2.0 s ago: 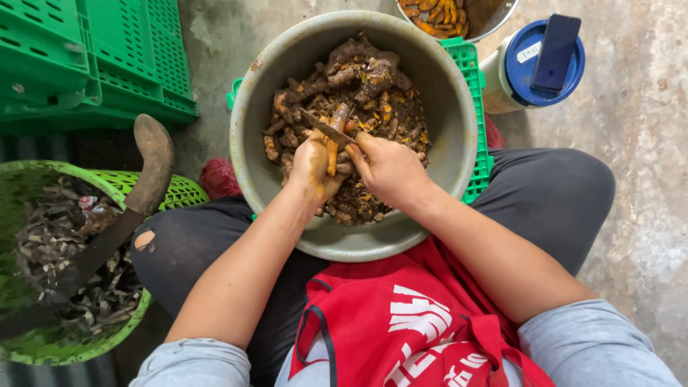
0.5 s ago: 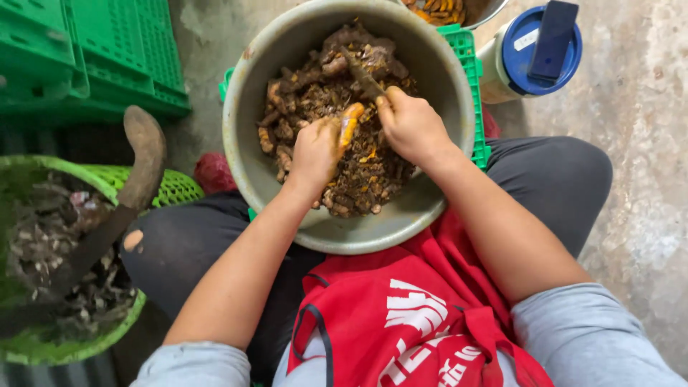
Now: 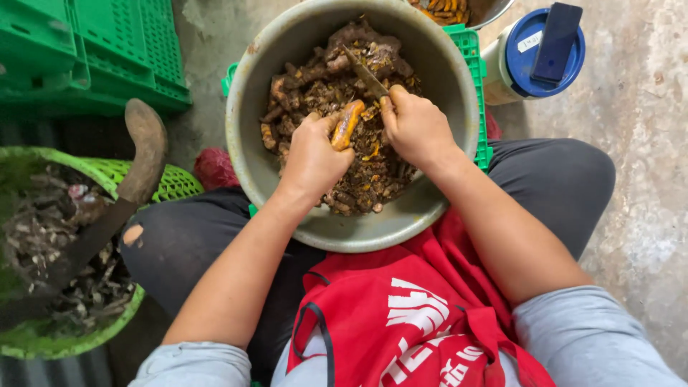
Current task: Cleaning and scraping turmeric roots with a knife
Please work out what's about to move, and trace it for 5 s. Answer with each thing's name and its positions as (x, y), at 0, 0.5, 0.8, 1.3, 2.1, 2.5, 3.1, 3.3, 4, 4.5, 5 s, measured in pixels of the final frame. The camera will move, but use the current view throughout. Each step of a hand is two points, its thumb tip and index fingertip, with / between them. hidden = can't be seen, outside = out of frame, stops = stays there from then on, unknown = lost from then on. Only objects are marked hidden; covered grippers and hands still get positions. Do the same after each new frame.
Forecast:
small knife: (370, 78) (337, 113) (376, 76) (347, 95) (376, 72) (375, 71) (339, 109) (375, 74) (369, 84) (353, 87) (375, 76)
left hand: (346, 150)/(341, 123) (350, 140)/(347, 118) (358, 145)/(351, 118) (354, 146)/(344, 118) (351, 152)/(350, 135) (356, 149)/(345, 129) (348, 144)/(348, 123) (336, 144)/(339, 123) (349, 135)/(342, 129) (352, 139)/(345, 125) (346, 138)/(340, 124)
right hand: (384, 101)/(394, 108) (356, 137)/(366, 141) (390, 99)/(396, 107) (364, 122)/(372, 127) (383, 96)/(390, 100) (386, 92)/(394, 102) (359, 129)/(365, 133) (387, 98)/(397, 105) (379, 104)/(389, 109) (367, 114)/(369, 116) (386, 95)/(388, 101)

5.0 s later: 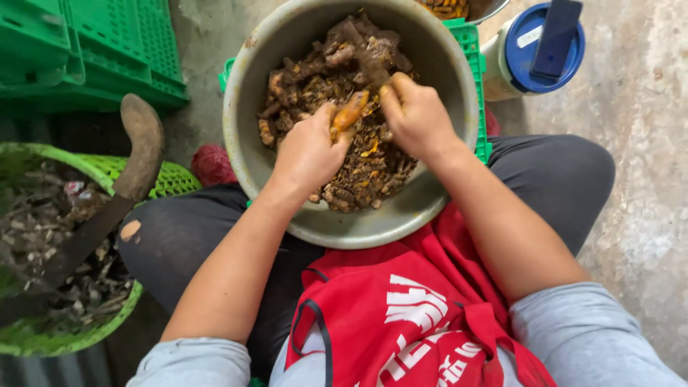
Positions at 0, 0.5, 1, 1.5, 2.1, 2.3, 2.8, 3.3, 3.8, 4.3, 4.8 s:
small knife: (375, 70) (371, 75) (371, 76) (383, 71) (342, 102) (379, 69) (331, 102) (347, 89) (371, 70) (357, 82) (352, 81)
scraped orange turmeric root: (347, 114) (345, 111) (343, 108) (350, 109) (350, 107) (343, 104) (345, 106) (344, 99) (348, 104) (348, 111) (343, 111)
left hand: (346, 132)/(340, 119) (336, 132)/(327, 119) (352, 127)/(329, 112) (347, 126)/(346, 110) (340, 120)/(346, 111) (336, 122)/(337, 109) (345, 124)/(347, 106) (336, 119)/(335, 102) (337, 127)/(337, 109) (343, 133)/(338, 110) (340, 128)/(337, 107)
right hand: (386, 89)/(388, 96) (381, 99)/(392, 105) (385, 98)/(391, 107) (389, 90)/(401, 97) (363, 121)/(366, 121) (384, 91)/(396, 97) (354, 127)/(359, 131) (359, 113)/(367, 115) (381, 94)/(386, 99) (368, 104)/(376, 110) (366, 108)/(367, 112)

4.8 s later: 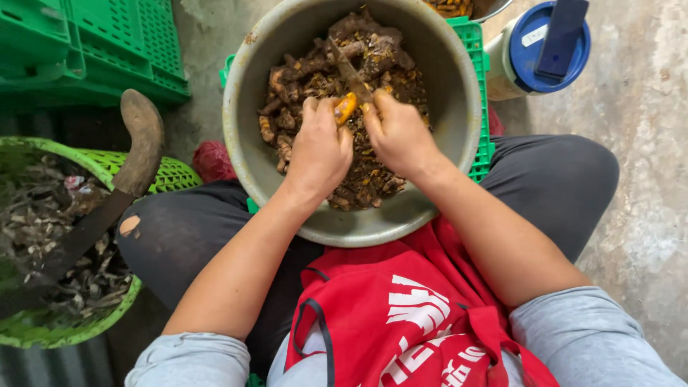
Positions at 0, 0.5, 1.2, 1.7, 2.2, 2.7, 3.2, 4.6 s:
small knife: (354, 78) (369, 66) (348, 109) (372, 80) (363, 85) (366, 87) (374, 83) (366, 76)
scraped orange turmeric root: (344, 109) (347, 103) (341, 90) (336, 74) (539, 169) (599, 214) (344, 118) (333, 106)
left hand: (341, 126)/(338, 105) (339, 125)/(335, 107) (296, 71)/(348, 91) (337, 68)/(340, 76) (427, 161)/(436, 184) (375, 179)/(376, 146) (348, 131)/(332, 106) (331, 118)/(333, 96)
right hand: (368, 106)/(369, 110) (380, 92)/(383, 96) (352, 133)/(365, 135) (383, 106)/(390, 110) (365, 111)/(379, 117) (376, 112)/(384, 109) (388, 107)/(394, 112) (375, 99)/(385, 102)

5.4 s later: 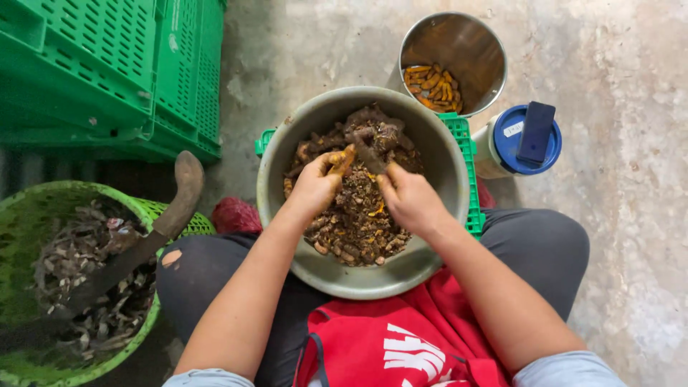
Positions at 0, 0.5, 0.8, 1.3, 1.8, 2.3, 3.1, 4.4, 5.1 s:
small knife: (370, 158) (369, 156) (370, 155) (363, 173) (365, 177) (367, 163) (382, 145) (351, 158) (390, 139)
scraped orange turmeric root: (343, 161) (347, 164) (344, 158) (339, 153) (344, 155) (345, 163) (356, 170) (350, 173) (357, 171)
left hand: (339, 183)/(347, 157) (344, 187)/(355, 160) (343, 183)/(352, 150) (344, 181)/(346, 144) (349, 180)/(349, 142) (346, 174)/(346, 152) (344, 189)/(348, 168) (353, 180)/(353, 172) (354, 196)/(362, 169)
right hand: (379, 178)/(386, 185) (375, 176)/(376, 180) (374, 176)/(375, 175) (371, 193)/(378, 199) (381, 193)/(387, 190) (378, 182)/(385, 184) (389, 165)/(394, 168) (366, 184)/(368, 183) (397, 162)/(405, 166)

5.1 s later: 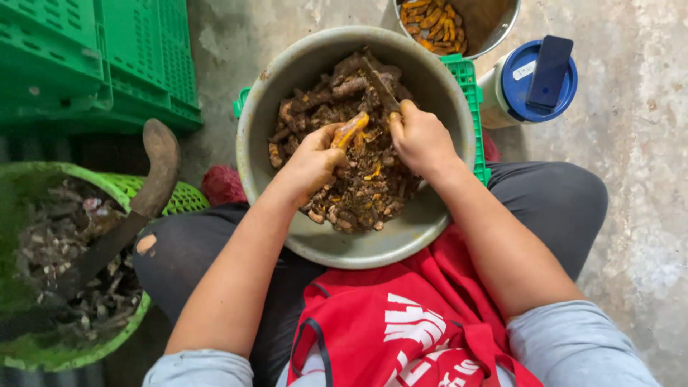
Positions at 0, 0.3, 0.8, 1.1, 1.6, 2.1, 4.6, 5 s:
small knife: (384, 91) (364, 105) (369, 101) (374, 98) (344, 116) (374, 105) (366, 144) (367, 141)
left hand: (346, 159)/(354, 128) (334, 154)/(345, 119) (335, 152)/(342, 126) (336, 151)/(342, 126) (338, 153)/(341, 130) (333, 154)/(338, 129) (463, 253)/(467, 246) (307, 123)/(312, 94)
right hand: (393, 118)/(402, 121) (373, 131)/(381, 135) (382, 125)/(380, 129) (381, 118)/(386, 121) (361, 142)/(362, 142) (383, 127)/(391, 130) (384, 162)/(397, 164) (384, 159)/(396, 160)

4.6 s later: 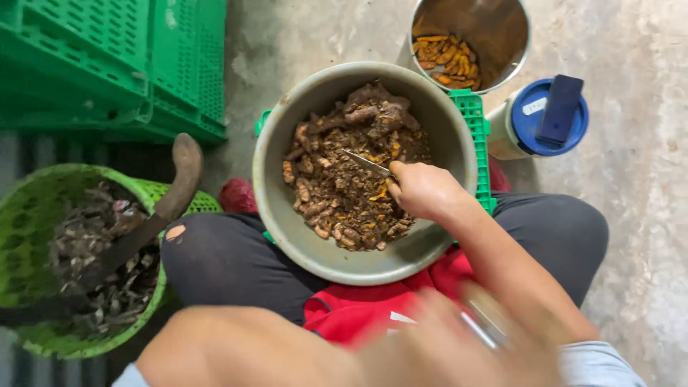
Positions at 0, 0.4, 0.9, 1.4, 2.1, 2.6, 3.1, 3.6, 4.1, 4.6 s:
small knife: (372, 164) (373, 162) (386, 131) (403, 116) (387, 129) (400, 121) (353, 148) (342, 178) (350, 170) (354, 175)
knobby brown turmeric root: (318, 126) (316, 124) (330, 160) (358, 179) (354, 160) (320, 157) (332, 152) (331, 148) (325, 140) (328, 143)
stubby brown turmeric chunk: hidden hidden (355, 146) (384, 147) (378, 158) (390, 146) (403, 133) stops
left hand: (447, 268)/(452, 262) (319, 143)/(325, 118) (322, 168)/(331, 157) (364, 176)/(374, 175) (360, 154)/(354, 169) (282, 103)/(333, 132) (280, 116)/(344, 120) (279, 118)/(344, 124) (273, 114)/(336, 119) (284, 110)/(343, 122)
right hand: (388, 182)/(401, 186) (389, 180)/(401, 181) (395, 159)/(402, 156) (380, 148)/(393, 134) (367, 148)/(384, 154) (397, 143)/(402, 138) (368, 170)/(370, 177) (357, 195)/(364, 195) (363, 194)/(372, 200) (373, 203)/(379, 194)

